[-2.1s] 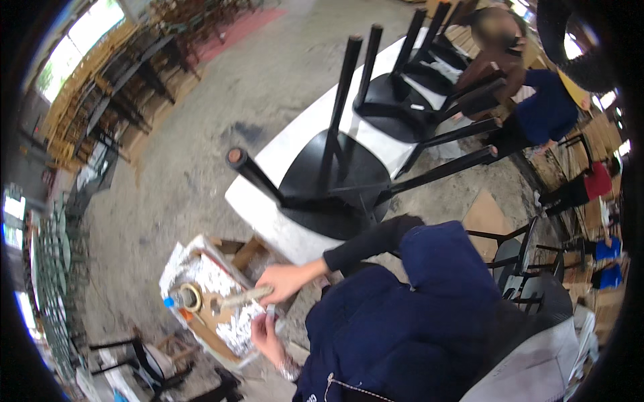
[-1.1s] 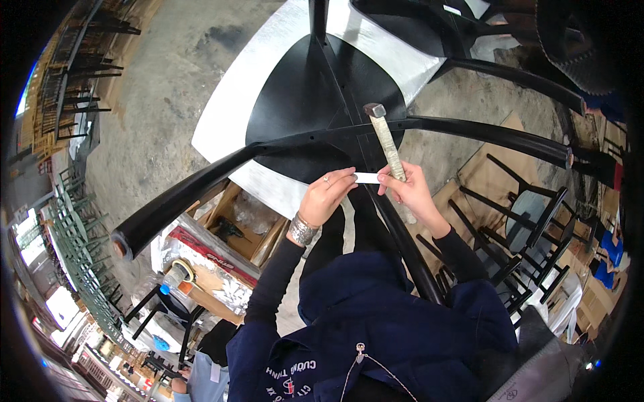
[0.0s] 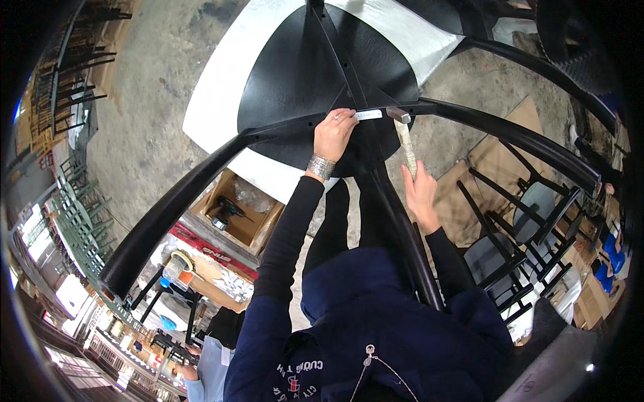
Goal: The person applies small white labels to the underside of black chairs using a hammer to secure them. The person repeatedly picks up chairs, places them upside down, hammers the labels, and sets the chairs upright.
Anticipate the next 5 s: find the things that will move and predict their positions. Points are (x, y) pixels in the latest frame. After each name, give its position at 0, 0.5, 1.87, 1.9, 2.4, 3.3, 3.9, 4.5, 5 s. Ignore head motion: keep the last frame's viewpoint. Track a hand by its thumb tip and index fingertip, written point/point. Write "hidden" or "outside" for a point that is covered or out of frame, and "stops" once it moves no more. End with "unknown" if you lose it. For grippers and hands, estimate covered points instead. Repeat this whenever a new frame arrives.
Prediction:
hammer with pale handle: (406, 141) (429, 167) (389, 141) (387, 142) (384, 138) (419, 145) (408, 142) (205, 277) (213, 266)
left hand: (356, 123)/(354, 120) (357, 124)/(355, 120) (354, 124)/(349, 116) (354, 125)/(349, 116) (354, 125)/(343, 109) (357, 115)/(313, 92) (351, 137)/(335, 106) (204, 268)/(200, 267) (225, 260)/(220, 265)
right hand: (403, 167)/(411, 167) (403, 176)/(413, 170) (392, 161)/(403, 160) (391, 163)/(402, 162) (392, 163)/(403, 158) (404, 168)/(416, 163) (402, 173)/(412, 165) (244, 309)/(254, 302) unknown

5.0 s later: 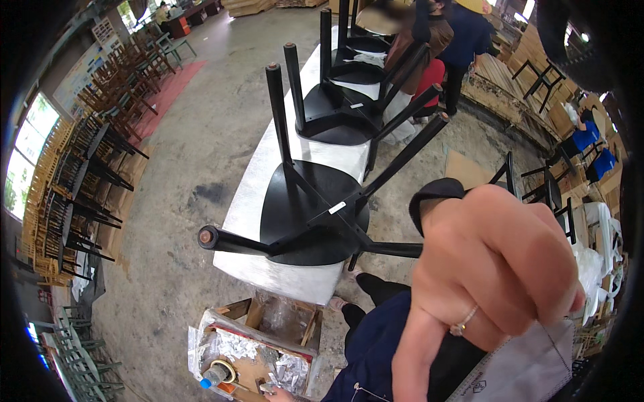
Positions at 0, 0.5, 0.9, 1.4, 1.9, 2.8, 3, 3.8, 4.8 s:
left hand: (266, 381)/(262, 388) (254, 371)/(242, 380) (357, 299)/(347, 301) (410, 184)/(400, 181) (446, 137)/(441, 129) (252, 107)/(241, 112) (230, 112)/(232, 112) (243, 62)/(249, 69) (273, 57)/(265, 53)
right hand: (572, 307)/(550, 304) (603, 199)/(595, 203) (569, 149)/(566, 139) (546, 130)/(543, 117) (502, 87)/(496, 69) (434, 81)/(427, 70) (432, 88)/(430, 82) (413, 74)/(413, 74) (415, 87)/(415, 85)

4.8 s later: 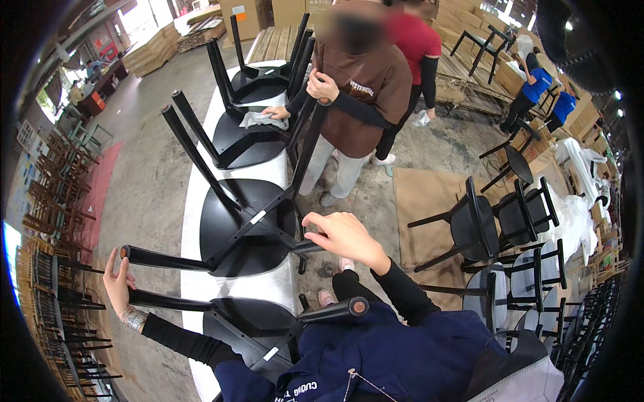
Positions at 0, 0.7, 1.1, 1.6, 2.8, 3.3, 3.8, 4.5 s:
left hand: (125, 258)/(117, 247) (118, 257)/(118, 252) (115, 257)/(116, 254) (112, 257)/(116, 256) (110, 257)/(118, 268) stops

